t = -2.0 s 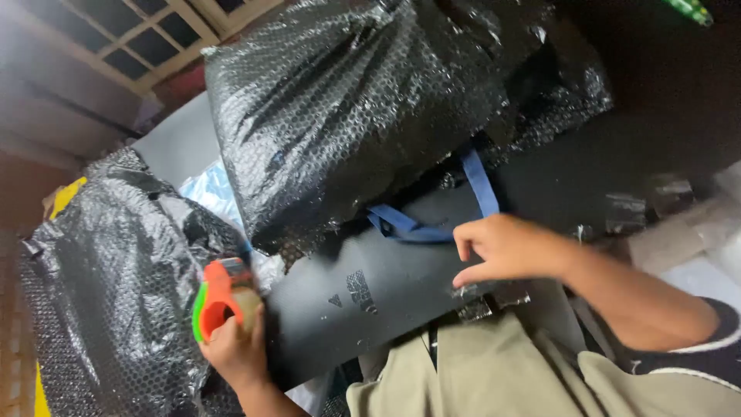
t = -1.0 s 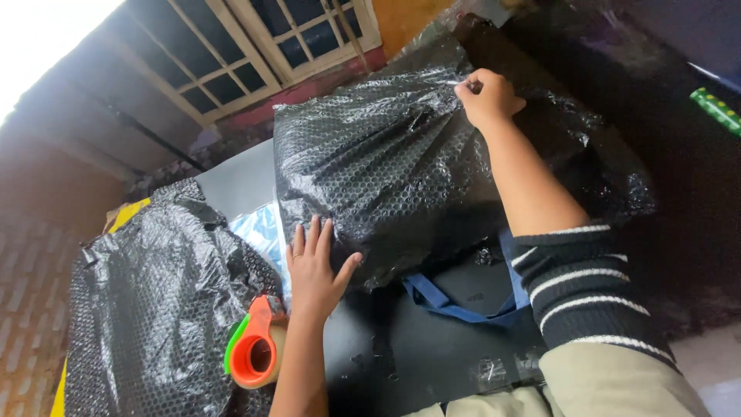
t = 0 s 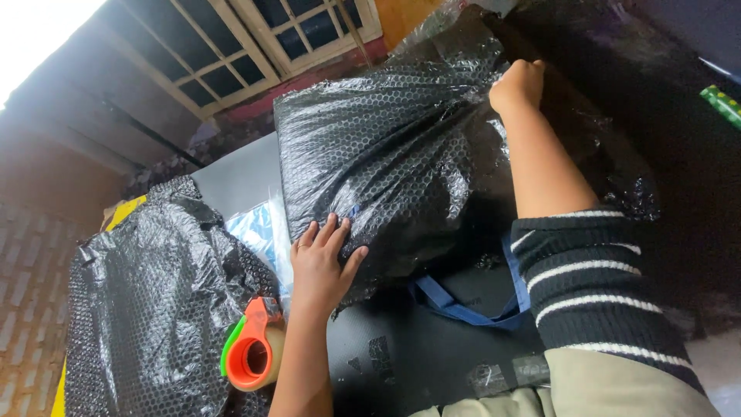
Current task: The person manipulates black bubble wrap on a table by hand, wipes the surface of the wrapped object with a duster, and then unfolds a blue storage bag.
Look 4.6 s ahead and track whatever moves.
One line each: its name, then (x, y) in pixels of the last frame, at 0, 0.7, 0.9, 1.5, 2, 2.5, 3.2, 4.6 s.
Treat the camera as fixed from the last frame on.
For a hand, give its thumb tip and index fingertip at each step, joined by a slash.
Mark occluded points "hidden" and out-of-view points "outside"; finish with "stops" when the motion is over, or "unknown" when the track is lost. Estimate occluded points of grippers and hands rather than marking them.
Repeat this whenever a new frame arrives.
right hand: (500, 83)/(515, 77) (457, 106)/(485, 92) (448, 121)/(486, 85) (448, 118)/(485, 83) (463, 116)/(488, 87) (451, 110)/(484, 98) (484, 109)/(499, 100) (485, 110)/(472, 81)

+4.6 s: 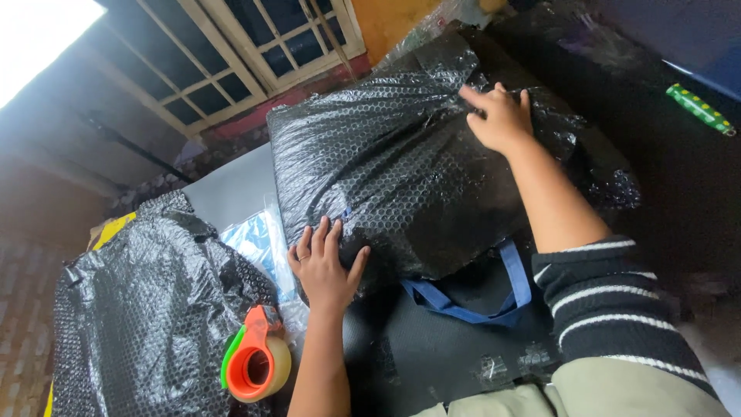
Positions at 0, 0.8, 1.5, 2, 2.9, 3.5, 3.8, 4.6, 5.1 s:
black bubble-wrapped package: (426, 162) (435, 165) (440, 167) (432, 182) (431, 165) stops
blue bag strap: (472, 310) (491, 301) (429, 164) hidden hidden hidden hidden hidden hidden
left hand: (367, 248)/(339, 225) (426, 253)/(440, 230) (390, 212)/(397, 199) (442, 260)/(455, 226) (452, 285)/(443, 242) (449, 272)/(440, 235) (444, 266)/(446, 238) (443, 248)/(446, 238) (452, 240)/(462, 225)
right hand: (471, 116)/(457, 90) (513, 322)/(498, 297) (426, 147)/(445, 133) (500, 101)/(488, 110) (532, 192)/(530, 187) (478, 285)/(470, 257) (482, 252)/(477, 240) (478, 199)/(490, 218) (464, 197)/(472, 195)

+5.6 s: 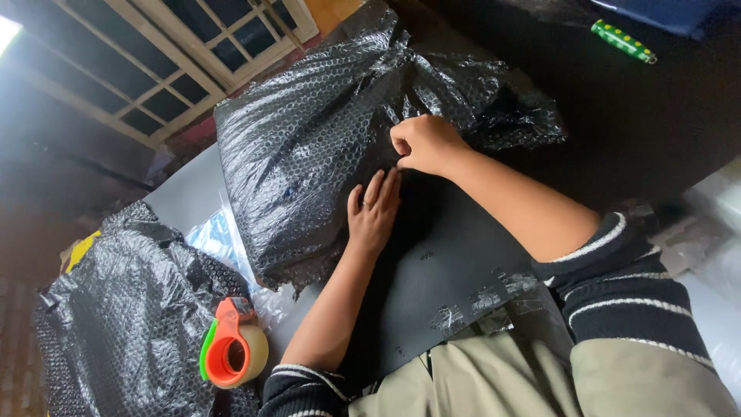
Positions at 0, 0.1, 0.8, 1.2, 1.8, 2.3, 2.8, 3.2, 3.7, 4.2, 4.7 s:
clear tape piece: (634, 213) (634, 213) (634, 213) (635, 219) (443, 205) (394, 169) (391, 172) hidden hidden hidden hidden
left hand: (397, 197)/(397, 178) (398, 197)/(396, 178) (389, 190)/(398, 173) (391, 189)/(398, 175) (389, 188)/(396, 178) (392, 188)/(397, 175) (397, 191)/(400, 181) (397, 187)/(394, 181) (398, 182)/(391, 187) stops
right hand: (400, 166)/(408, 153) (396, 165)/(402, 150) (676, 228)/(664, 235) (643, 224)/(650, 226) (451, 194)/(455, 196) (400, 173)/(412, 186) (396, 174)/(402, 180) (397, 162)/(398, 170) (395, 162)/(394, 162) (399, 162)/(413, 158) (400, 179)/(397, 178)

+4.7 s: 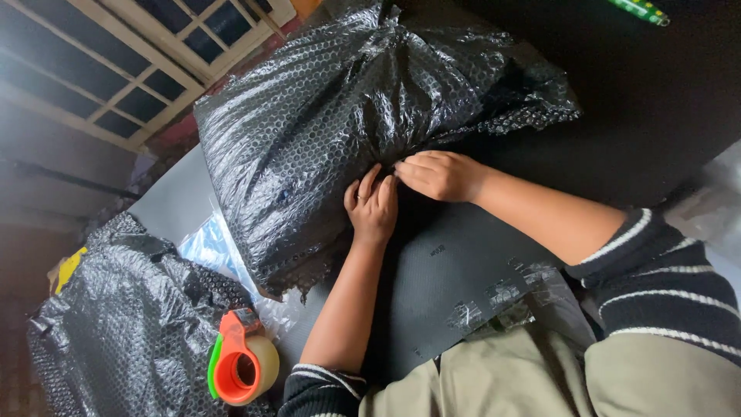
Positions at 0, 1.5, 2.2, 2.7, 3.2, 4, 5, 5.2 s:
left hand: (396, 177)/(393, 176) (279, 245)/(239, 238) (325, 303)/(317, 301) (336, 288)/(313, 292) (339, 293)/(337, 290) (347, 295)/(340, 285) (342, 267)/(344, 258) (340, 271)/(343, 264)
right hand: (402, 177)/(398, 176) (401, 194)/(392, 180) (373, 268)/(369, 255) (365, 252)/(364, 251) (366, 250)/(361, 253) (367, 279)/(363, 262) (358, 251)/(363, 254) (363, 244)/(368, 249)

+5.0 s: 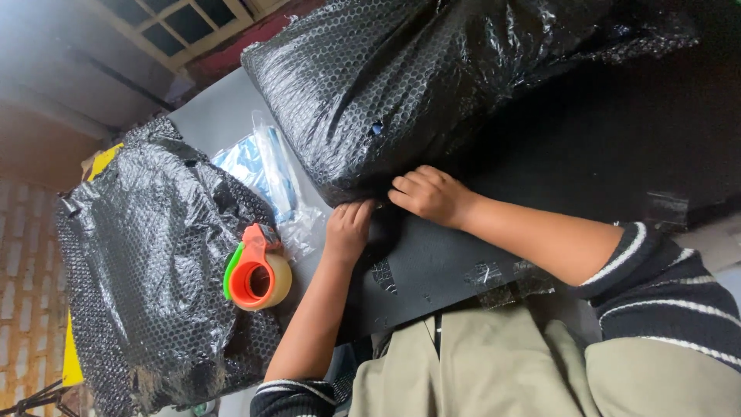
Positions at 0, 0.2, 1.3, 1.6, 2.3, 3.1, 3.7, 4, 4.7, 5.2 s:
left hand: (370, 209)/(374, 201) (368, 211)/(372, 205) (369, 209)/(373, 204) (367, 204)/(372, 204) (367, 204)/(363, 196) (360, 194)/(356, 192) (357, 198)/(355, 197) (356, 197)/(354, 196) (349, 195)/(351, 198) (349, 194)/(351, 199)
right hand: (394, 190)/(398, 195) (399, 186)/(402, 193) (380, 178)/(386, 185) (377, 187)/(391, 190) (372, 172)/(377, 173) (438, 209)/(438, 199) (419, 171)/(417, 168) (421, 164)/(424, 169) (713, 230)/(720, 225) (676, 224)/(686, 232)

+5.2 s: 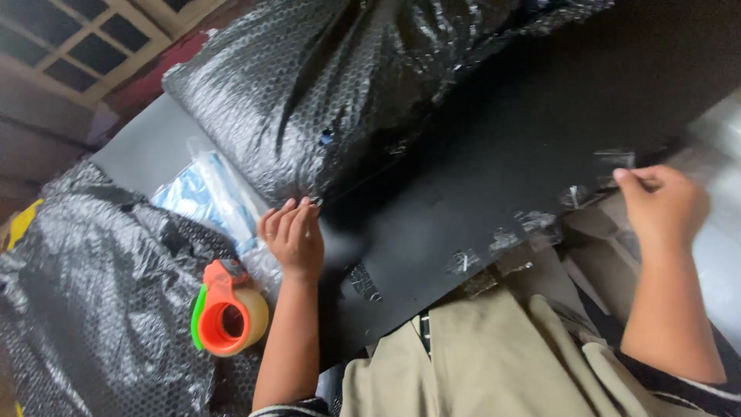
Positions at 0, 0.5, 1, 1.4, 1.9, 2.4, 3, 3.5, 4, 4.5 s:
black bubble-wrapped package: (353, 75) (351, 73) (346, 71) (340, 67) (341, 64) (334, 72) (351, 78) (359, 96) (353, 80) (350, 76)
clear tape piece: (615, 166) (468, 180) (298, 196) (289, 187) hidden hidden hidden hidden hidden hidden
left hand: (310, 204)/(313, 209) (310, 205)/(312, 202) (313, 203)/(313, 198) (312, 203)/(311, 196) (311, 202)/(311, 195) (272, 201)/(275, 192) (241, 213)/(228, 200) (414, 230)/(425, 217) (456, 199)/(452, 198) (466, 180)/(463, 181)
right hand: (621, 171)/(631, 177) (435, 208)/(453, 204) (319, 173)/(336, 190) (319, 173)/(337, 184) (329, 190)/(321, 190) (386, 45)/(381, 42) (516, 68)/(528, 62) (544, 186)/(550, 168) (488, 181)/(486, 163) (462, 197)/(467, 181)

